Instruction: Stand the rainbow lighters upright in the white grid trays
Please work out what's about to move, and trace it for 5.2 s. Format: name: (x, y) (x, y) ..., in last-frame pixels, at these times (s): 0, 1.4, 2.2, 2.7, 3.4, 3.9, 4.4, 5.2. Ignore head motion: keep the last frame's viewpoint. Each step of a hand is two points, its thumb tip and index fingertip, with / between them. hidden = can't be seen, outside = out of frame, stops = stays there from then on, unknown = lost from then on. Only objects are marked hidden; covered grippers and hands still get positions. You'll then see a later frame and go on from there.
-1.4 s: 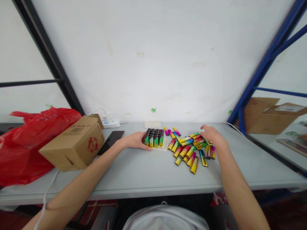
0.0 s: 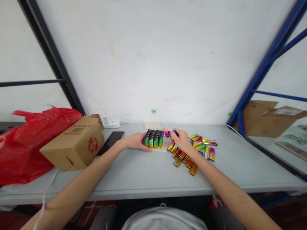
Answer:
blue and gold lighter: (176, 133) (161, 143) stops
magenta and gold lighter: (170, 134) (170, 134) (172, 133) (176, 126) (177, 133) (174, 131) (170, 134) (167, 135)
right hand: (170, 132)/(174, 138) (161, 143)/(167, 147) (171, 135)/(174, 136) (175, 128)/(175, 124) (175, 128)/(179, 137) (173, 126)/(169, 132) (169, 132)/(169, 131) (166, 134)/(168, 133)

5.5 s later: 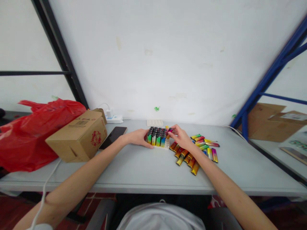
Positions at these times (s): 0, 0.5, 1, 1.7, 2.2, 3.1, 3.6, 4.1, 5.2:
green and gold lighter: (196, 136) (196, 136) (196, 136) (194, 133) (182, 126) (178, 131) (178, 131) (179, 131) (168, 136)
right hand: (169, 133)/(170, 131) (168, 132)/(169, 131) (172, 133)/(171, 132) (188, 134)/(193, 129) (180, 128)/(183, 117) (171, 129)/(178, 137) (172, 128)/(178, 136) (173, 129)/(177, 135) (168, 136)/(170, 139)

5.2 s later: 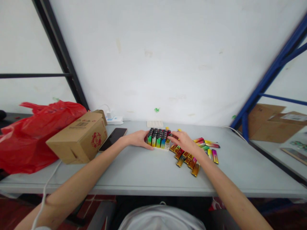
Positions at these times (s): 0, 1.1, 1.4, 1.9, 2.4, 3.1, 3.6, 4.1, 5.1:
blue and gold lighter: (180, 135) (180, 135) (180, 135) (178, 134) (180, 129) (183, 129) (183, 130) (182, 131) (172, 135)
right hand: (168, 137)/(170, 140) (191, 136)/(193, 135) (186, 134)/(185, 133) (179, 136)/(181, 136) (181, 131)/(181, 129) (179, 126)/(180, 125) (176, 128)/(181, 136) (175, 128)/(181, 136) (170, 134)/(175, 140)

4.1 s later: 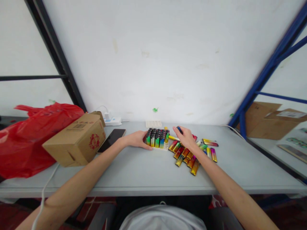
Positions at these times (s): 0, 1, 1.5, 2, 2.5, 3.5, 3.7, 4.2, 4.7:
blue and gold lighter: (180, 130) (170, 135) (168, 137) stops
silver and gold lighter: (175, 138) hidden hidden hidden (174, 138) (177, 133) (177, 132) (179, 130) (179, 129)
right hand: (174, 128)/(179, 135) (168, 134)/(173, 139) (166, 137)/(170, 140) (165, 138)/(171, 142) (174, 134)/(174, 134) (174, 129)/(179, 135) (174, 128)/(176, 136) (173, 128)/(182, 136) (173, 128)/(178, 135)

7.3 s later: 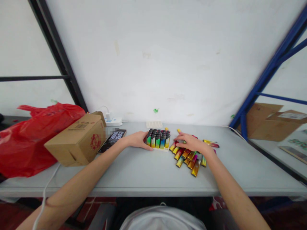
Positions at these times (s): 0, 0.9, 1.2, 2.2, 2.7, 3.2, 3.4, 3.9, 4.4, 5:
empty white grid tray: (154, 125) (154, 125) (154, 125) (154, 125) (154, 125) (154, 125) (154, 125) (154, 125) (154, 124) (165, 128)
blue and gold lighter: (163, 143) (163, 143) (163, 143) (163, 143) (163, 143) (163, 143) (163, 143) (163, 143) (162, 144) (156, 143)
red and gold lighter: (174, 146) (172, 140) (176, 137) (179, 133) (173, 135) (167, 143) (167, 144) (167, 145) (167, 145) (161, 144)
left hand: (153, 151)/(153, 139) (153, 151)/(153, 138) (153, 151)/(154, 138) (153, 151)/(154, 138) (153, 151)/(154, 138) (152, 151)/(154, 138) (153, 151)/(154, 138) (153, 151)/(153, 138) (152, 151)/(154, 138) (145, 150)/(149, 138)
right hand: (176, 144)/(174, 142) (174, 140)/(173, 138) (172, 132)/(171, 134) (173, 133)/(177, 139) (171, 131)/(172, 137) (166, 139)/(166, 138) (167, 140)/(166, 139) (171, 134)/(170, 135) (160, 129)/(158, 128) (171, 135)/(171, 136)

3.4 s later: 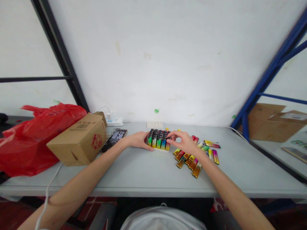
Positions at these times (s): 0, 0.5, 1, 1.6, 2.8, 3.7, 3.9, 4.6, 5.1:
white grid tray filled with lighters: (159, 142) (159, 142) (159, 142) (153, 142) (142, 131) (164, 126) (165, 126) (165, 130) (166, 130)
empty white grid tray: (155, 125) (155, 125) (154, 125) (166, 128) hidden (182, 111) (182, 109) (160, 144) (160, 144)
blue and gold lighter: (164, 144) (164, 144) (163, 144) (156, 144) (145, 131) (167, 127) (168, 126) (168, 130) (169, 130)
red and gold lighter: (168, 144) (168, 145) (168, 146) (161, 145) (150, 131) (171, 127) (171, 127) (172, 131) (172, 131)
left hand: (153, 151)/(155, 138) (153, 151)/(154, 138) (153, 151)/(154, 138) (146, 151)/(150, 138) (138, 139)/(136, 133) (160, 134)/(157, 128) (161, 133)/(158, 128) (161, 137)/(159, 131) (157, 139)/(151, 136)
right hand: (167, 140)/(167, 139) (172, 134)/(171, 135) (161, 129)/(159, 128) (172, 135)/(172, 136) unknown

